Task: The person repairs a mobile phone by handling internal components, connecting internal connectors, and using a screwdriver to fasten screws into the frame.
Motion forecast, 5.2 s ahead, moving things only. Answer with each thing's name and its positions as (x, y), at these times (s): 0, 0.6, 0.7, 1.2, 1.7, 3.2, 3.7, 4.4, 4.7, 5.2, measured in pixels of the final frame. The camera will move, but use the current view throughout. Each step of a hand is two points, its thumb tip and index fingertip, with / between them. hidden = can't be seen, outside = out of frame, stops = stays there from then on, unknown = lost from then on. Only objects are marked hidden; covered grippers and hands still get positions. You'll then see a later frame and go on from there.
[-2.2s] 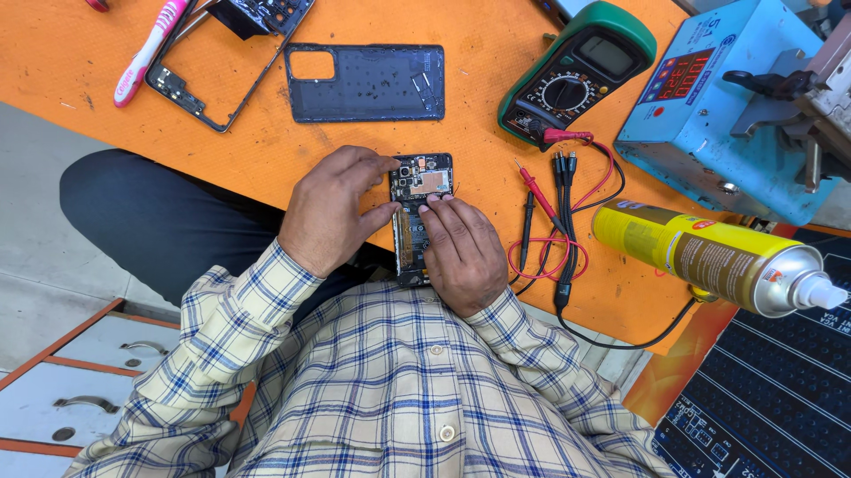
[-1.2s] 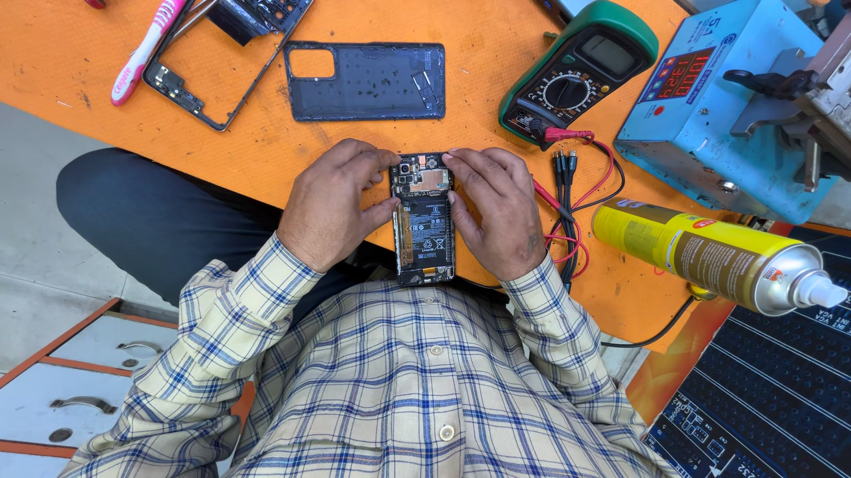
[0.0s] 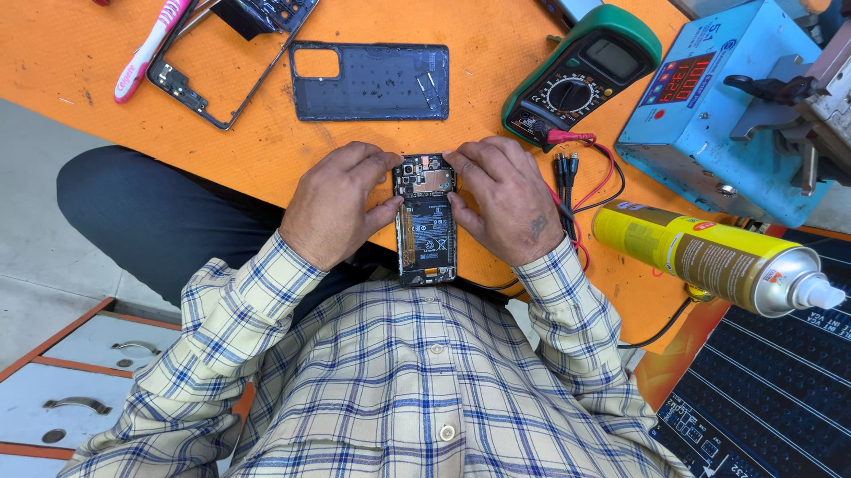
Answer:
left hand: (398, 206)/(394, 160) (395, 201)/(393, 160) (392, 201)/(391, 159) (397, 196)/(386, 172) (390, 215)/(394, 190) (389, 213)/(403, 183) (402, 214)/(405, 182) (383, 212)/(386, 187) (386, 268)/(371, 260) (419, 262)/(416, 271)
right hand: (454, 201)/(450, 156) (453, 196)/(446, 153) (454, 197)/(448, 155) (446, 184)/(453, 153) (457, 206)/(438, 174) (449, 212)/(431, 182) (457, 214)/(439, 185) (456, 210)/(435, 176) (478, 219)/(470, 187) (458, 223)/(476, 171)

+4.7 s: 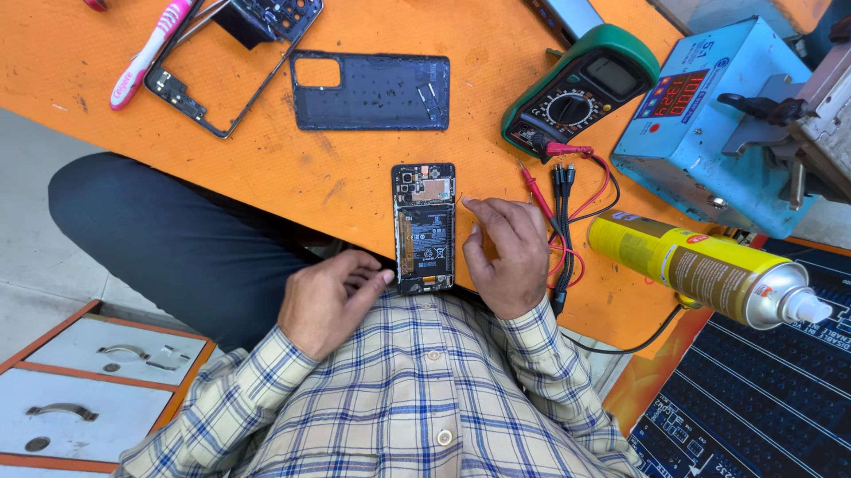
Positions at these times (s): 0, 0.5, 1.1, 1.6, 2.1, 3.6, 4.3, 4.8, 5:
opened smartphone with exposed battery and board: (424, 228) (433, 230) (449, 210) (445, 190) (442, 188) (439, 199) (439, 197) (444, 201) (446, 201)
left hand: (387, 277)/(371, 269) (419, 272)/(416, 279) (428, 239)/(433, 228) (426, 215)/(427, 204) (427, 213)/(422, 206) (407, 211)/(416, 152) (410, 209)/(418, 178) (416, 217)/(422, 182) (418, 219)/(425, 180)
right hand: (479, 230)/(472, 199) (459, 232)/(478, 182) (472, 206)/(467, 180) (470, 175)/(464, 163) (464, 173)/(462, 162) (472, 220)/(474, 192) (479, 221)/(476, 194) (478, 217)/(477, 206) (480, 214)/(477, 202)

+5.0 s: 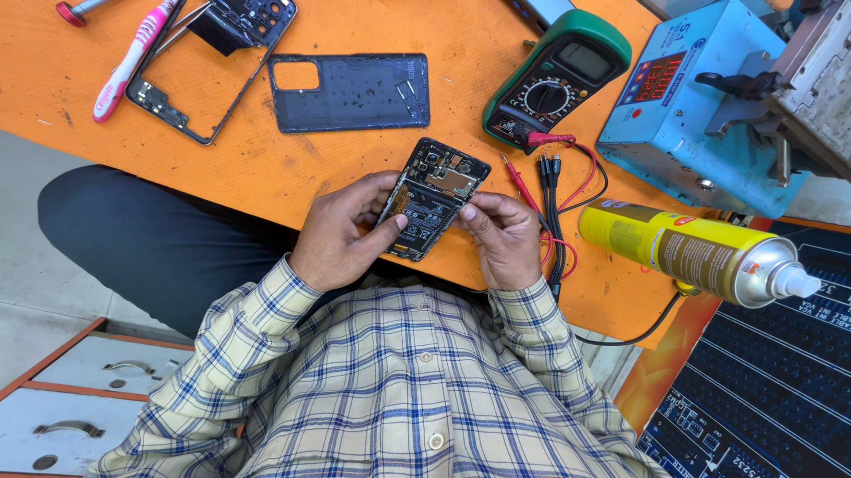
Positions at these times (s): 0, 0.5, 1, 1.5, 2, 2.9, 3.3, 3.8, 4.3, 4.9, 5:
opened smartphone with exposed battery and board: (431, 199) (430, 199) (410, 205) (408, 211) (408, 213) (412, 212) (414, 206) (415, 203) (418, 199) (394, 187) (405, 191)
left hand: (402, 218)/(408, 179) (402, 225)/(402, 184) (435, 214)/(398, 178) (437, 212)/(398, 183) (438, 216)/(399, 186) (435, 217)/(411, 188) (434, 211)/(412, 181) (438, 205)/(414, 174) (438, 203)/(416, 173) (379, 165)/(356, 152) (383, 177)/(366, 161)
right hand: (468, 211)/(464, 199) (471, 199)/(470, 179) (452, 209)/(451, 190) (455, 219)/(451, 197) (454, 222)/(452, 203) (451, 214)/(456, 205) (452, 210)/(456, 201) (456, 208)/(456, 195) (454, 202)/(461, 192) (406, 239)/(430, 158) (427, 240)/(443, 160)

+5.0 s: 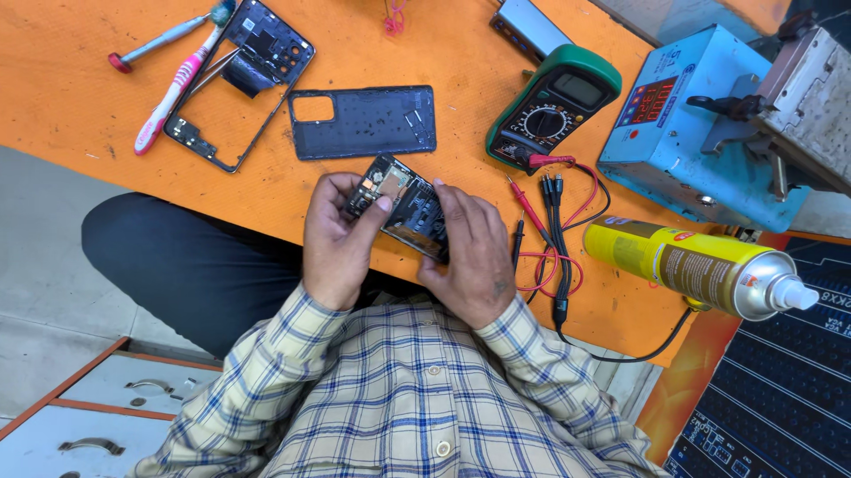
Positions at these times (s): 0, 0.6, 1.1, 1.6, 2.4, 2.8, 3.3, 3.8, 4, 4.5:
opened smartphone with exposed battery and board: (408, 211) (429, 218) (429, 220) (425, 217) (422, 221) (422, 224) (420, 225) (412, 225) (411, 225) (421, 224)
small silver screwdriver with red cap: (168, 37) (168, 37) (157, 20) (150, 121) (277, 174) (366, 169) (376, 174) (375, 173) (374, 173) (328, 191)
left hand: (387, 198)/(370, 184) (371, 230)/(361, 201) (123, 78)/(121, 59) (142, 138)/(118, 122) (312, 179)/(305, 171) (397, 177)/(385, 154) (402, 188)/(387, 165) (401, 188)/(385, 165) (400, 188)/(386, 169) (317, 210)/(309, 191)
right hand: (431, 257)/(442, 181) (460, 262)/(450, 190) (456, 263)/(454, 195) (445, 249)/(456, 192) (419, 213)/(424, 184) (418, 214)/(425, 188) (417, 216)/(422, 196) (417, 218)/(421, 194) (417, 218)/(419, 193) (426, 214)/(424, 188)

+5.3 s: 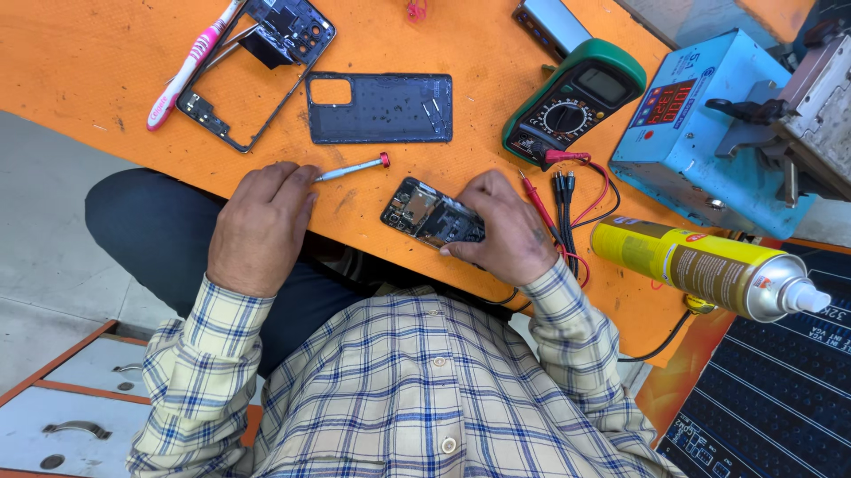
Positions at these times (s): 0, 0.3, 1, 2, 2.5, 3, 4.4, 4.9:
opened smartphone with exposed battery and board: (443, 222) (468, 208) (487, 217) (495, 223) (489, 225) (447, 211) (440, 212) (461, 216)
black multi-head charging cable: (565, 226) (565, 226) (565, 226) (565, 226) (565, 226) (565, 226) (610, 343) (538, 346)
left hand: (314, 200)/(311, 169) (343, 214)/(339, 187) (464, 249)/(449, 233) (470, 260)/(454, 241) (466, 254)/(451, 242) (435, 238)/(427, 225) (430, 248)/(415, 171) (480, 338)/(513, 317)
right hand: (447, 255)/(457, 207) (468, 229)/(467, 205) (481, 219)/(503, 177) (497, 226)/(510, 197) (491, 217)/(500, 186) (496, 258)/(490, 233) (678, 391)/(679, 368) (525, 367)/(527, 330)

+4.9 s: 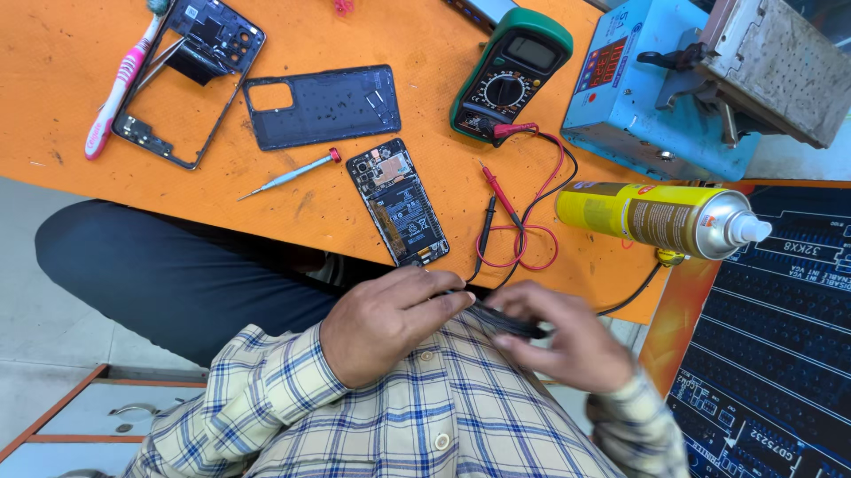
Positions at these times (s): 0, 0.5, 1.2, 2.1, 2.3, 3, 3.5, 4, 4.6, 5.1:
opened smartphone with exposed battery and board: (398, 204) (393, 205) (419, 205) (426, 204) (408, 194) (397, 198) (396, 197) (380, 188) (377, 188) (374, 190)
black multi-head charging cable: (495, 319) (418, 223) (442, 218) (511, 220) (525, 222) (509, 228) (500, 237) (488, 236) (475, 238) (473, 242)
left hand: (439, 322)/(466, 295) (349, 231)/(343, 192) (400, 250)/(413, 215) (437, 231)/(449, 211) (418, 218)/(428, 192) (401, 211)/(399, 184) (400, 212)/(402, 185) (397, 210)/(406, 187) (408, 211)/(409, 185) (406, 213)/(408, 186)
right hand: (500, 343)/(497, 307) (391, 280)/(431, 205) (451, 247)/(455, 213) (515, 212)/(509, 192) (527, 215)/(524, 198) (497, 229)/(499, 208) (487, 232)/(489, 208) (480, 230)/(476, 207) (470, 227)/(474, 208) (470, 229)/(473, 209)

